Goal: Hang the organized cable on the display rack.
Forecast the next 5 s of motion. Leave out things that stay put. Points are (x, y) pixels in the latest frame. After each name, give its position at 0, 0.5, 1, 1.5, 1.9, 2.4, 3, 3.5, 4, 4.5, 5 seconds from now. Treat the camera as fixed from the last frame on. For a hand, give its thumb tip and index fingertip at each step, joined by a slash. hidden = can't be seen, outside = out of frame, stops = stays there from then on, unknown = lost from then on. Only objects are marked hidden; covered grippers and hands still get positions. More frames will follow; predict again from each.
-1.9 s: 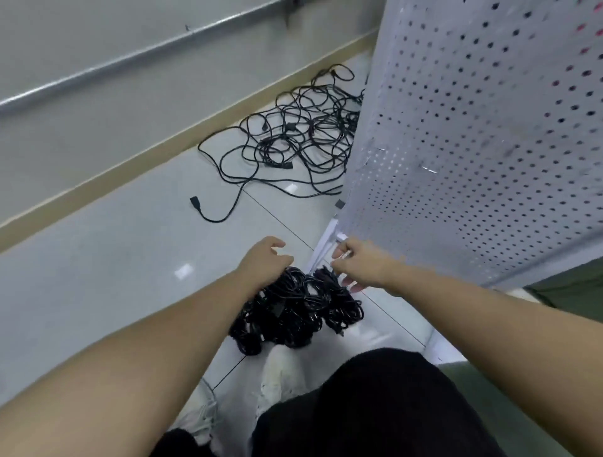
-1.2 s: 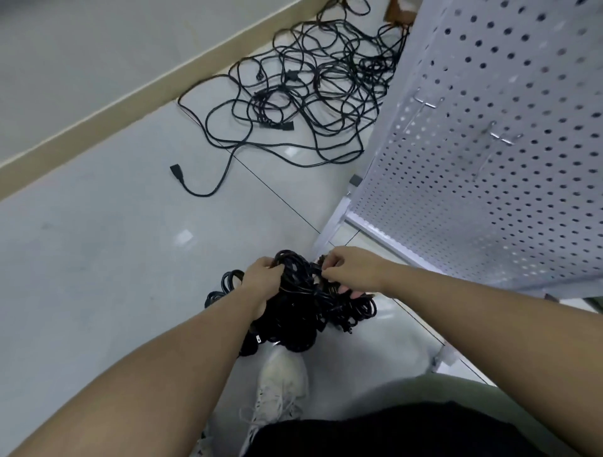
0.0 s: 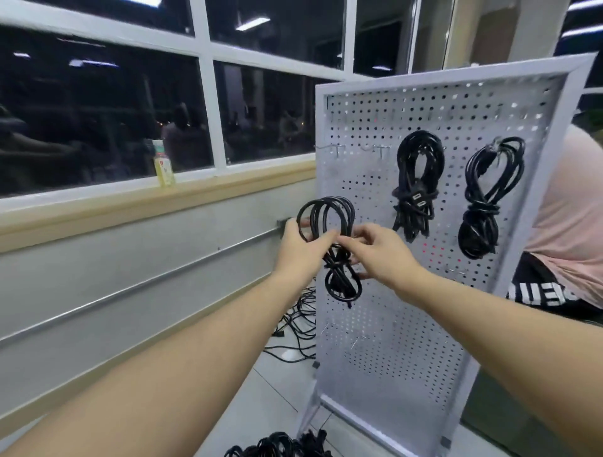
coiled black power cable: (334, 247) (353, 182) (358, 191) (366, 185) stops
coiled black power cable: hidden hidden hidden hidden outside outside (271, 397) (287, 312) (310, 193) (317, 184) (318, 185)
left hand: (335, 226)/(316, 221) (344, 160)/(336, 155) (352, 168)/(345, 163) (317, 302)/(319, 292) (265, 420)/(264, 416) outside (269, 392)/(262, 379) (283, 295)/(285, 287) (300, 179)/(305, 170) (309, 162)/(318, 159) (282, 221)/(280, 212)
right hand: (338, 236)/(343, 239) (364, 166)/(367, 169) (364, 179)/(366, 184) (313, 334)/(326, 323) (291, 421)/(293, 415) (266, 456)/(274, 449) (279, 386)/(284, 385) (295, 292)/(299, 289) (319, 179)/(322, 164) (322, 161)/(327, 151) (325, 253)/(329, 220)

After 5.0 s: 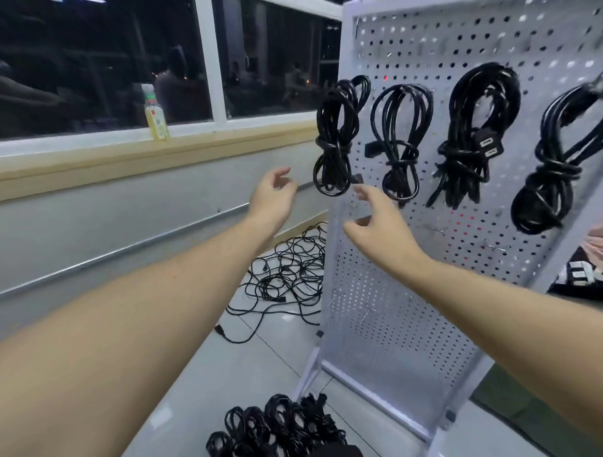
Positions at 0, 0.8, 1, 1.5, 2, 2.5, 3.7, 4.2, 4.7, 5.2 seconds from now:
coiled black power cable: (237, 426) (237, 426) (233, 429) (244, 387) (336, 353) (494, 320) (481, 290) stops
coiled black power cable: hidden hidden (308, 429) (308, 429) (308, 429) (308, 429) (308, 429) (308, 429) (304, 425) (293, 385)
left hand: (294, 180)/(291, 169) (243, 403)/(233, 397) (238, 422)/(223, 422) (247, 378)/(243, 369) (330, 333)/(325, 317) (482, 291)/(467, 266) (356, 348)/(358, 336) (284, 411)/(283, 407) (300, 415)/(293, 425) (293, 374)/(289, 371)
right hand: (346, 220)/(352, 181) (273, 391)/(272, 381) (268, 397)/(265, 390) (268, 375)/(268, 367) (345, 331)/(345, 322) (500, 294)/(502, 277) (405, 371)/(414, 365) (313, 410)/(316, 404) (309, 422)/(306, 405) (290, 380)/(303, 382)

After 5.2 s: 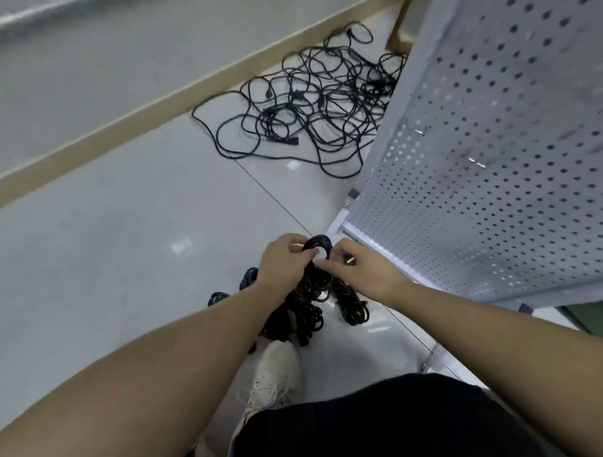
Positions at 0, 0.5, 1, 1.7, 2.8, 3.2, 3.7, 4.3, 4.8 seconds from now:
coiled black power cable: (318, 266) (444, 225) outside outside hidden hidden hidden outside outside
coiled black power cable: (351, 303) (351, 303) (351, 303) (351, 303) (340, 292) (343, 293) (339, 281) (347, 226) (414, 127)
left hand: (318, 249)/(311, 244) (503, 162)/(490, 139) unknown
right hand: (315, 262)/(334, 265) (501, 211)/(478, 199) unknown

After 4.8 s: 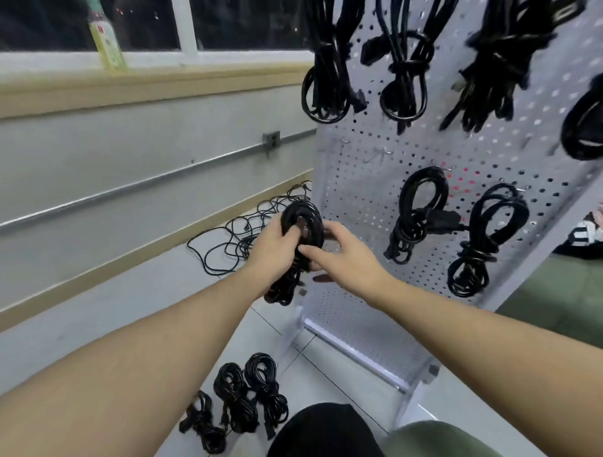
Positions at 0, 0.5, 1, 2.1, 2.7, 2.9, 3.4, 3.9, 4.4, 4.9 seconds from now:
coiled black power cable: (295, 251) (351, 192) (354, 198) hidden hidden (364, 189) stops
coiled black power cable: (267, 391) (267, 391) (267, 391) (264, 387) (260, 356) (256, 323) (249, 297) (298, 209) (311, 185) (318, 185)
left hand: (304, 220)/(305, 221) (349, 158)/(351, 154) (348, 171)/(352, 161) (254, 372)/(249, 367) (259, 346)/(247, 341) (260, 312)/(240, 306) (249, 280)/(248, 261) (296, 187)/(296, 172) (310, 155)/(307, 136) (303, 172)/(291, 161)
right hand: (302, 245)/(307, 226) (367, 176)/(369, 159) (361, 190)/(365, 179) (268, 366)/(277, 358) (266, 340)/(268, 345) (265, 306)/(261, 305) (263, 271)/(267, 269) (316, 187)/(326, 175) (338, 157)/(346, 135) (329, 231)/(333, 194)

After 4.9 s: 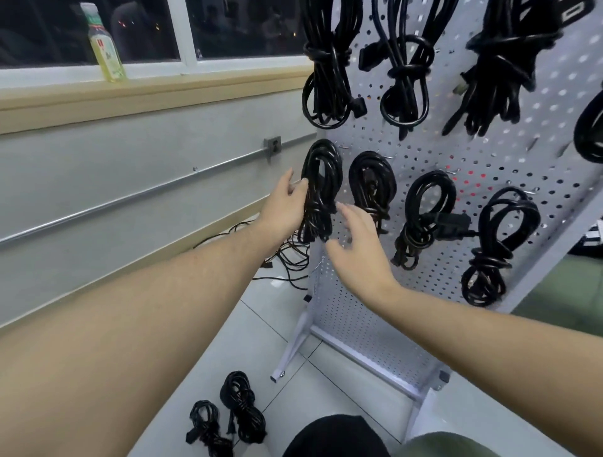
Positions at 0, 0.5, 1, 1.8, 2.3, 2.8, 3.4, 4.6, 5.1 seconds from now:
coiled black power cable: (243, 406) (243, 406) (245, 407) (256, 372) (284, 318) (336, 310) (347, 304) (350, 316) (350, 316)
small coiled black power cable: (208, 430) (208, 430) (208, 430) (208, 430) (208, 430) (208, 430) hidden (209, 434) (229, 382)
left hand: (303, 179)/(291, 167) (246, 307)/(245, 301) (242, 378)/(233, 371) (248, 360)/(246, 353) (277, 303)/(280, 295) (336, 298)/(339, 287) (339, 298)/(344, 282) (203, 414)/(194, 422) (222, 371)/(218, 362)
right hand: (332, 239)/(335, 201) (276, 319)/(275, 305) (268, 371)/(272, 362) (256, 351)/(257, 358) (293, 297)/(292, 300) (351, 296)/(355, 284) (353, 302)/(360, 292) (216, 403)/(219, 395) (227, 367)/(230, 364)

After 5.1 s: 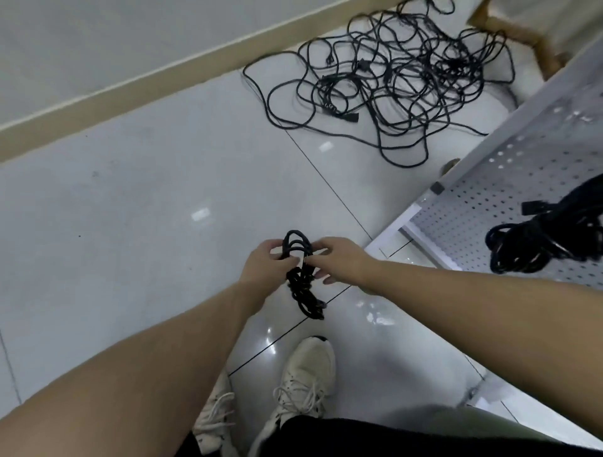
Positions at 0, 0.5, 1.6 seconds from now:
small coiled black power cable: (301, 274) (438, 217) (491, 171)
left hand: (295, 260)/(288, 245) (452, 206)/(452, 167) (503, 173)/(510, 146)
right hand: (304, 259)/(305, 253) (482, 218)/(488, 206) (486, 234)/(490, 206)

